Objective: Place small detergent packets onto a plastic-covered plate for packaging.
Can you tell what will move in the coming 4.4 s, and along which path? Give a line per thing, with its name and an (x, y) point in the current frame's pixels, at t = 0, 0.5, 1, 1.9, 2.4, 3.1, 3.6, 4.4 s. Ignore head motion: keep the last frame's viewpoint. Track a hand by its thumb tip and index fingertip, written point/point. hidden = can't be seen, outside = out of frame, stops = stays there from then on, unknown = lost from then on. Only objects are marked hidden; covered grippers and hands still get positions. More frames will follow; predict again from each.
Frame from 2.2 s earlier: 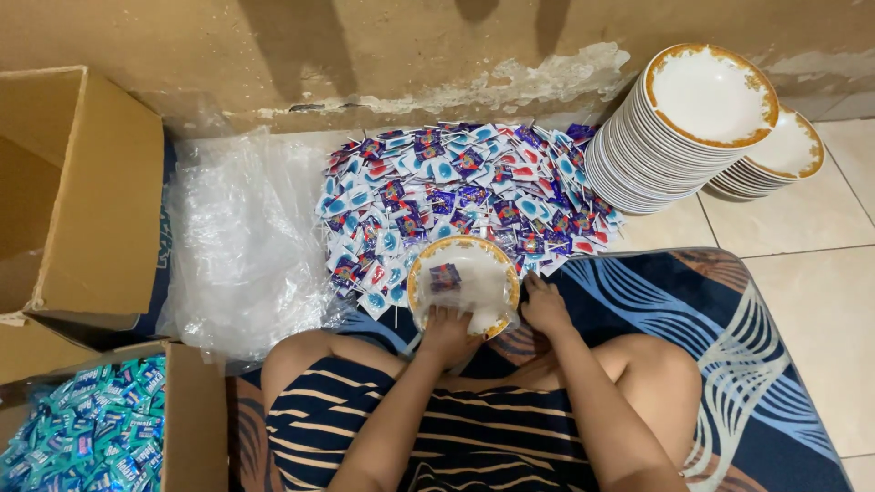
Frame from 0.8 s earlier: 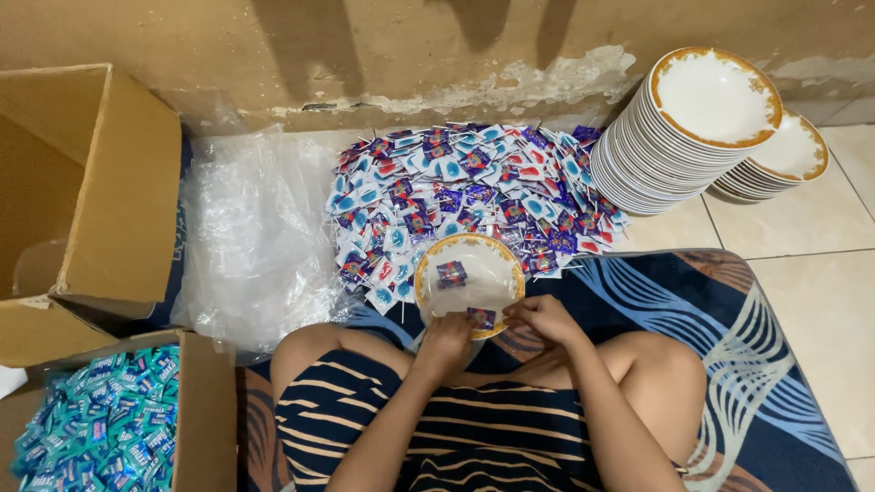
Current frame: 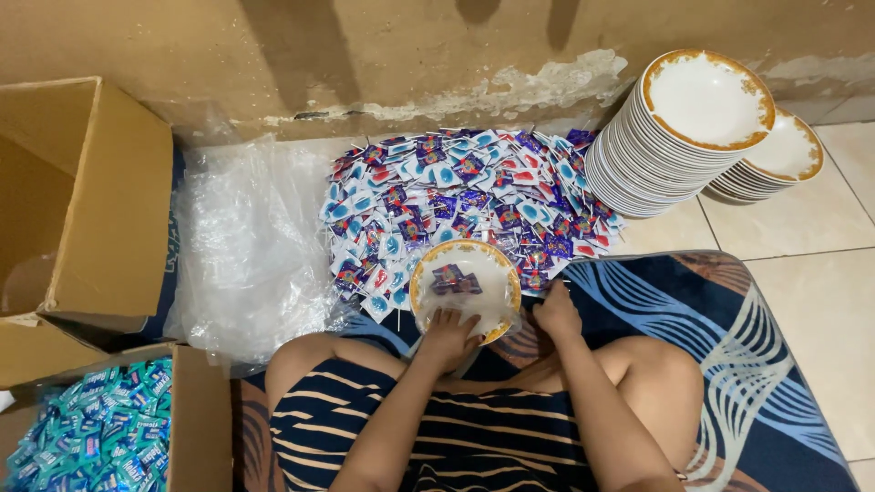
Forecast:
purple and white detergent packet: hidden (541, 283) (478, 325) (468, 305) hidden hidden hidden hidden
purple and white detergent packet: hidden (533, 296) (533, 296) (533, 297) (527, 301) (496, 313) (461, 322) (459, 305)
left hand: (482, 338)/(478, 316) (469, 340)/(471, 330) (482, 332)/(472, 326) (496, 353)/(484, 319) (498, 333)/(475, 314) (479, 333)/(476, 309) (450, 339)/(453, 315) (482, 346)/(473, 316)
right hand: (537, 306)/(550, 288) (544, 288)/(549, 288) (492, 319)/(489, 316) (538, 305)/(531, 295) (535, 314)/(536, 293) (494, 316)/(492, 310) (517, 297)/(512, 302) (523, 305)/(524, 278)

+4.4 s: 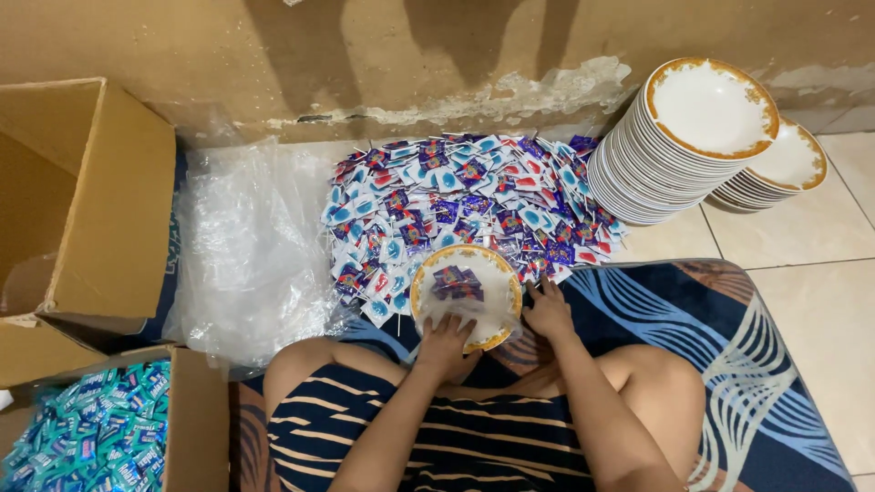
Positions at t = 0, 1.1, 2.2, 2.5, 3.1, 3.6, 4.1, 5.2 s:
purple and white detergent packet: hidden (511, 308) (472, 321) hidden hidden hidden hidden hidden
purple and white detergent packet: hidden hidden hidden (543, 284) (499, 309) (468, 328) (464, 320) hidden
left hand: (481, 351)/(473, 321) (448, 337)/(453, 327) (479, 360)/(474, 328) (484, 354)/(474, 322) (437, 330)/(444, 317) (478, 360)/(480, 336) (478, 354)/(474, 328) (435, 328)/(438, 323)
right hand: (523, 310)/(525, 283) (503, 305)/(505, 294) (526, 305)/(521, 279) (528, 304)/(532, 285) (510, 313)/(507, 301) (499, 320)/(498, 315) (530, 314)/(520, 281) (489, 341)/(490, 308)

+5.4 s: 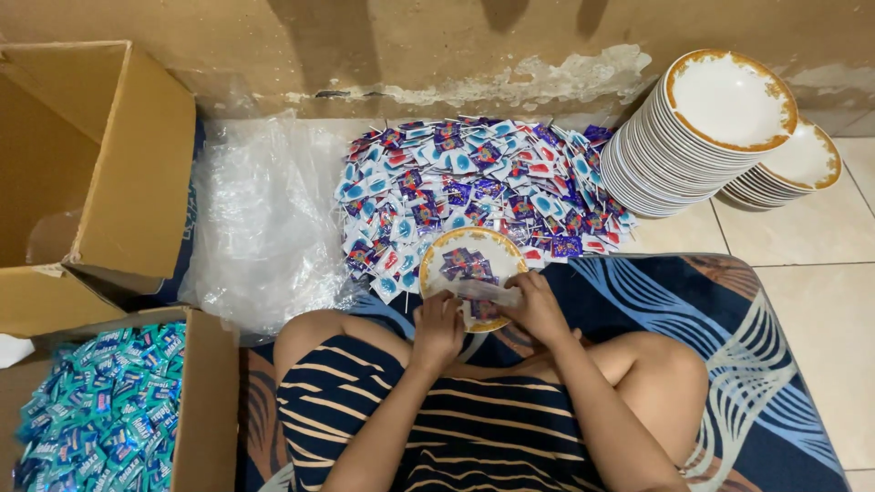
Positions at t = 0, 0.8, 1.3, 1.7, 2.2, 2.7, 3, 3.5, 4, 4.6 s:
purple and white detergent packet: hidden hidden hidden (404, 281) (447, 305) (466, 319) (455, 299) hidden hidden hidden
purple and white detergent packet: hidden hidden hidden hidden hidden hidden hidden hidden (400, 285) (429, 283)
left hand: (461, 316)/(459, 303) (467, 312)/(462, 304) (410, 308)/(411, 279) (408, 287)/(401, 293) (445, 309)/(438, 301) (394, 276)/(391, 280) (394, 305)/(393, 294) (401, 307)/(392, 289) (398, 285)/(394, 286) (425, 285)/(418, 276)
right hand: (497, 311)/(507, 288) (516, 286)/(518, 284) (524, 286)/(524, 283) (520, 284)/(524, 285) (485, 316)/(476, 311) (487, 332)/(487, 331) (473, 309)/(474, 307) (438, 347)/(442, 302) (452, 320)/(441, 290) (471, 301)/(470, 293)

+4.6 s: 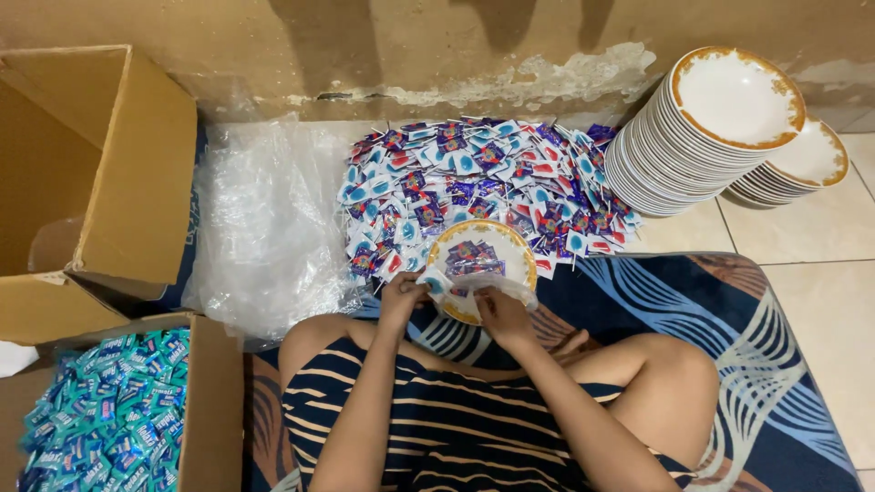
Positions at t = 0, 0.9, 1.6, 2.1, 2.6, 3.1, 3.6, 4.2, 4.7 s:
purple and white detergent packet: (433, 284) (467, 292) hidden hidden hidden hidden hidden hidden hidden
purple and white detergent packet: hidden hidden hidden (392, 275) (446, 320) (474, 303) (473, 294) hidden hidden
purple and white detergent packet: hidden hidden hidden hidden hidden hidden hidden (398, 286) (443, 312)
left hand: (429, 287)/(422, 277) (420, 312)/(416, 281) (408, 309)/(400, 280) (404, 289)/(404, 277) (453, 314)/(450, 297) (413, 286)/(417, 282) (413, 307)/(397, 276) (401, 286)/(395, 280) (434, 310)/(442, 288)
right hand: (476, 302)/(475, 294) (490, 304)/(491, 298) (456, 320)/(459, 293) (489, 306)/(483, 303) (469, 319)/(469, 319) (490, 315)/(495, 314) (468, 329)/(465, 303) (467, 321)/(471, 303) (466, 326)/(460, 325)

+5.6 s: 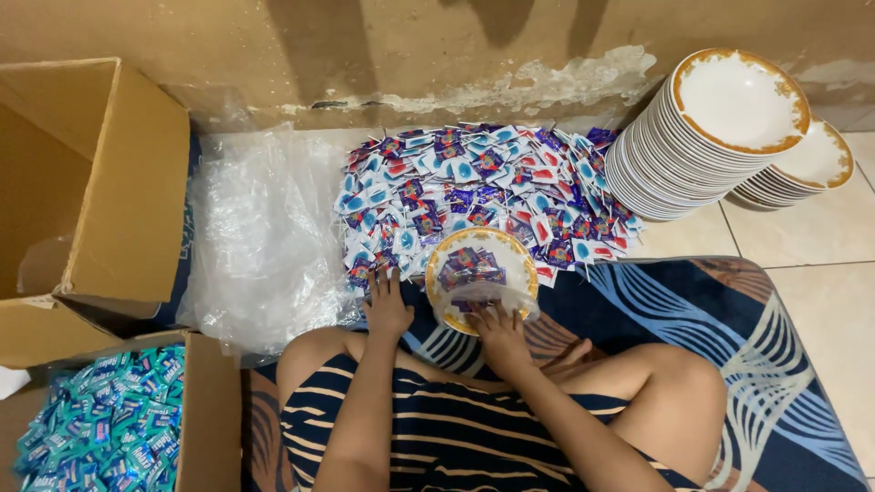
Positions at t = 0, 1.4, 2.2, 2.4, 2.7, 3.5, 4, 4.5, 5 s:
purple and white detergent packet: hidden (452, 303) (474, 306) (474, 308) hidden hidden hidden hidden hidden
purple and white detergent packet: hidden hidden hidden hidden hidden (400, 282) (464, 308) (475, 309) hidden
left hand: (410, 309)/(395, 271) (438, 305)/(440, 301) (387, 302)/(381, 290) (396, 312)/(390, 293) (405, 314)/(404, 297) (409, 297)/(398, 263) (451, 304)/(449, 292) (420, 311)/(414, 297) (415, 313)/(424, 281)
right hand: (483, 340)/(471, 315) (491, 311)/(480, 303) (492, 327)/(495, 298) (490, 327)/(494, 301) (471, 331)/(476, 305) (480, 323)/(479, 313) (482, 328)/(477, 327) (500, 323)/(515, 316) (475, 327)/(487, 303)

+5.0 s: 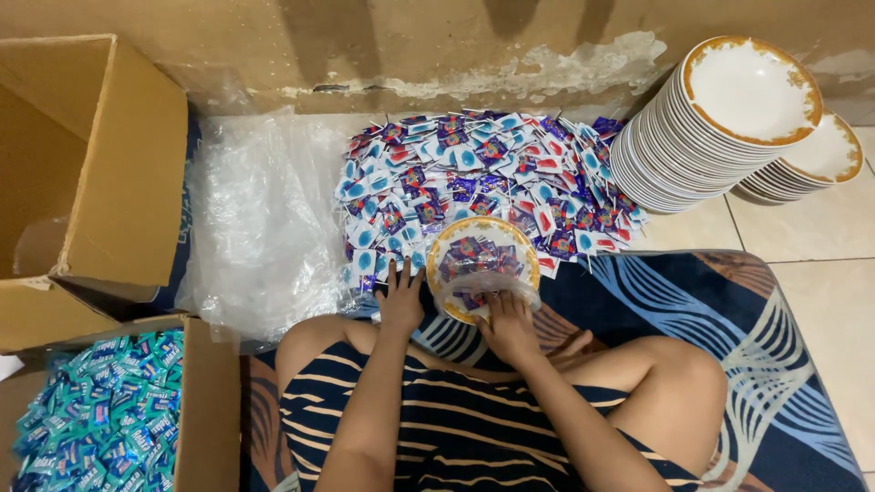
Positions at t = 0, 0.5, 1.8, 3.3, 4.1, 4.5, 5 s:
purple and white detergent packet: hidden hidden (396, 250) (449, 308) (475, 296) hidden hidden
purple and white detergent packet: hidden hidden hidden hidden (385, 284) (384, 280) (417, 288)
left hand: (415, 302)/(424, 270) (400, 288)/(404, 277) (407, 288)/(410, 259) (450, 314)/(441, 295) (402, 312)/(404, 298) (410, 297)/(410, 294) (408, 278)/(403, 277)
right hand: (475, 317)/(487, 293) (489, 311)/(487, 303) (499, 296)/(490, 297) (475, 327)/(467, 320) (488, 310)/(493, 299) (480, 311)/(490, 287) (459, 328)/(469, 309)

